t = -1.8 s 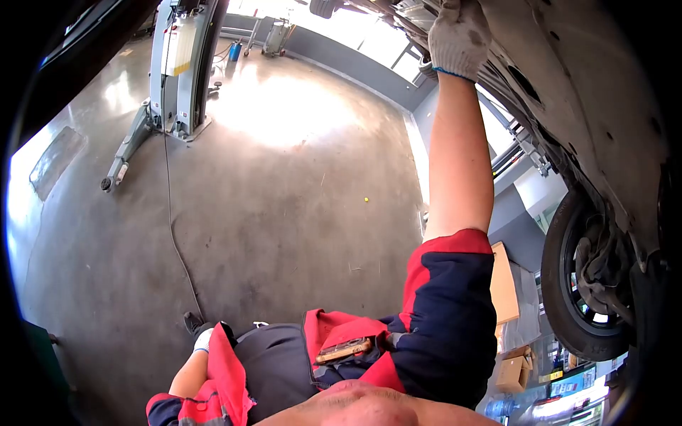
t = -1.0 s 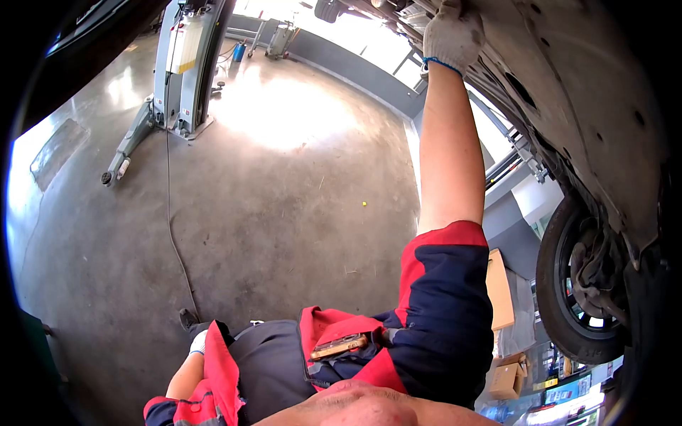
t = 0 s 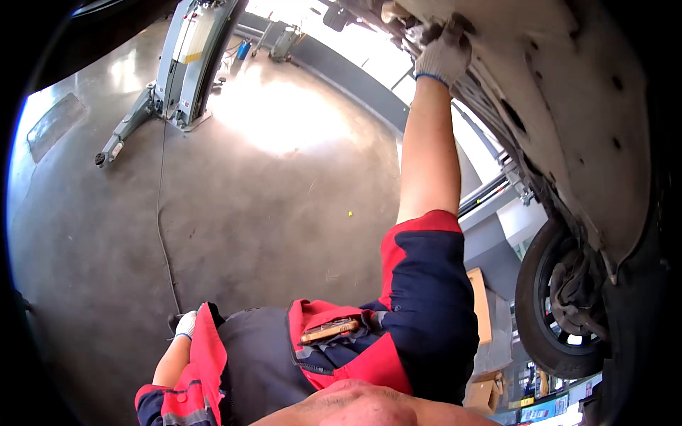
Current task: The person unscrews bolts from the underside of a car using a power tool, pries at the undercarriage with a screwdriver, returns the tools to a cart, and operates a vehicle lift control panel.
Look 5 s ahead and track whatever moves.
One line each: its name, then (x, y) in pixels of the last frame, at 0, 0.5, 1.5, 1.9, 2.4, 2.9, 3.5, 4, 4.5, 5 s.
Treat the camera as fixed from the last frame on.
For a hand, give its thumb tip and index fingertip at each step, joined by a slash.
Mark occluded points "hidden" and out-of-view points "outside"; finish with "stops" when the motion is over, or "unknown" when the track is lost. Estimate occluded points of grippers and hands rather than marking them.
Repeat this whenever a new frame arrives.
green cordless power driver: hidden (188, 315) hidden hidden hidden (254, 362) (212, 421) outside outside hidden
left hand: (200, 319)/(198, 323) (212, 291)/(211, 292) (463, 38)/(467, 31) (440, 58)/(441, 46) (279, 275)/(274, 279) (262, 359)/(264, 363) (217, 419)/(223, 420) outside outside unknown
right hand: (460, 19)/(444, 20) (455, 17)/(447, 18) (457, 21)/(448, 9) (452, 15)/(444, 8) (481, 34)/(467, 33) (238, 251)/(229, 244) (175, 287)/(178, 279) (109, 342)/(111, 333) (51, 323)/(54, 313) unknown

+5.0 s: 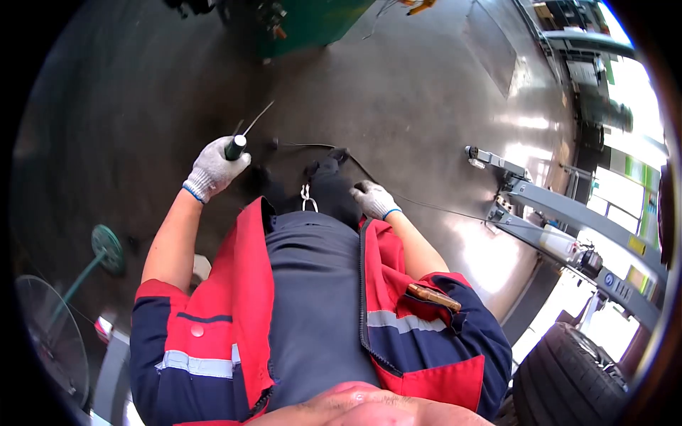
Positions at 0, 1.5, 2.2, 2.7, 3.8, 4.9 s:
green cordless power driver: (234, 148) hidden outside stops
left hand: (247, 158)/(240, 154) outside outside outside outside outside
right hand: (354, 192)/(360, 189) (424, 143)/(422, 151) (425, 145)/(423, 152) (426, 145)/(425, 153) (420, 150)/(418, 157) (417, 142)/(416, 150)

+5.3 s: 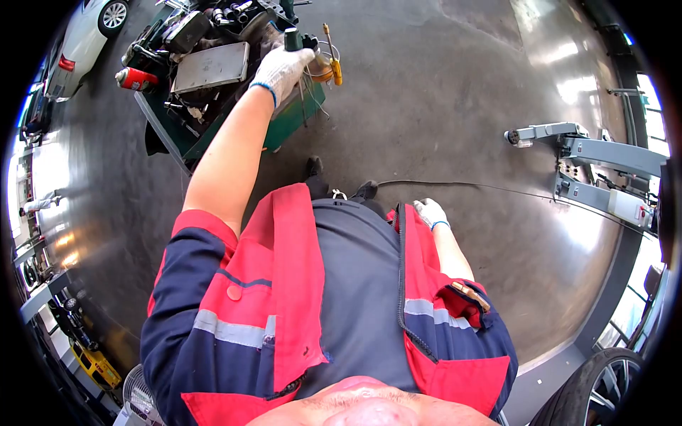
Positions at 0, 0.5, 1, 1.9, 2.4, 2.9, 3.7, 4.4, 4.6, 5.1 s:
long green-handled screwdriver: (294, 47) (247, 118) (153, 108) (160, 93) hidden hidden hidden hidden hidden hidden
left hand: (312, 53)/(307, 58) (254, 128)/(246, 123) (162, 102)/(162, 114) (168, 108)/(164, 108) (158, 96)/(154, 90) (184, 176)/(213, 146) (559, 310)/(573, 318) unknown
right hand: (415, 203)/(421, 205) (413, 207)/(420, 209) (387, 188)/(396, 190) (361, 183)/(372, 186) (364, 190)/(377, 194) (378, 208)/(388, 212) (460, 217)/(461, 222) (523, 188)/(516, 198) (535, 177)/(527, 185) (563, 199)/(556, 207)

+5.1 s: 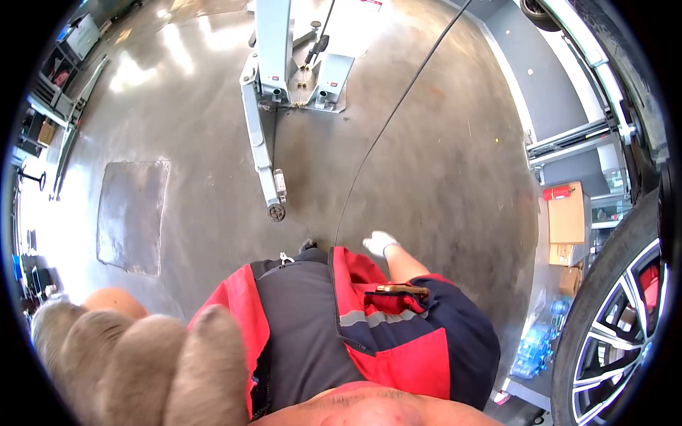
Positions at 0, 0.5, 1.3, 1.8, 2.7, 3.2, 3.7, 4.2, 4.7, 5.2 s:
left hand: (267, 325)/(277, 274) (281, 26)/(278, 13) (411, 100)/(414, 96) (360, 119)/(355, 115) (481, 122)/(475, 121) (491, 138)/(485, 137) (522, 127)/(518, 127) (524, 134)/(519, 134) (545, 138)/(541, 139) (542, 150)/(539, 154)
right hand: (363, 241)/(372, 240) (338, 191)/(347, 197) (371, 226)/(373, 237) (390, 262)/(389, 272) (480, 203)/(476, 211) (533, 190)/(532, 197) (556, 161)/(556, 165) (594, 135)/(597, 140) (595, 132)/(596, 135) (548, 130)/(548, 130)

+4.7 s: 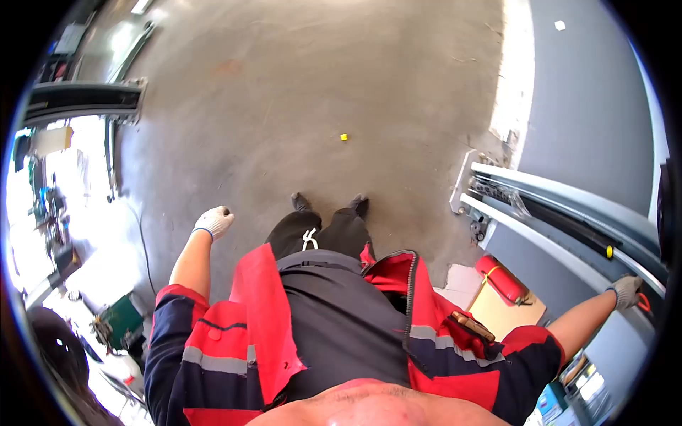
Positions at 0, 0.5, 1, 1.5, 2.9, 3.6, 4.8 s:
left hand: (231, 217)/(227, 215) (200, 243)/(201, 244) (116, 194)/(119, 196) (75, 163)/(78, 165) unknown
right hand: (636, 277)/(632, 284) (424, 169)/(436, 167) (238, 102)/(248, 99) (160, 71)/(171, 66) (104, 12)/(108, 10) (86, 30)/(90, 28) (63, 99)/(66, 96)

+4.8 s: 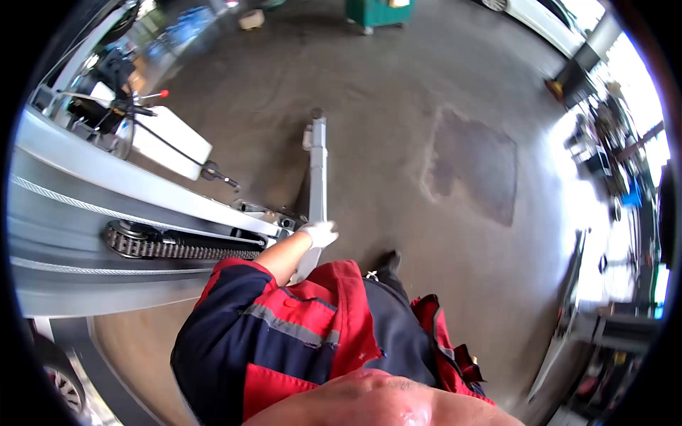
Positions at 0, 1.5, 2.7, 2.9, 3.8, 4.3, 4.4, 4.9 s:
left hand: (336, 237)/(333, 232) (167, 82)/(159, 95) stops
right hand: (424, 323)/(422, 327) (330, 49)/(334, 52) (319, 63)/(323, 64) (322, 69)/(325, 71) (313, 58)/(319, 60) stops

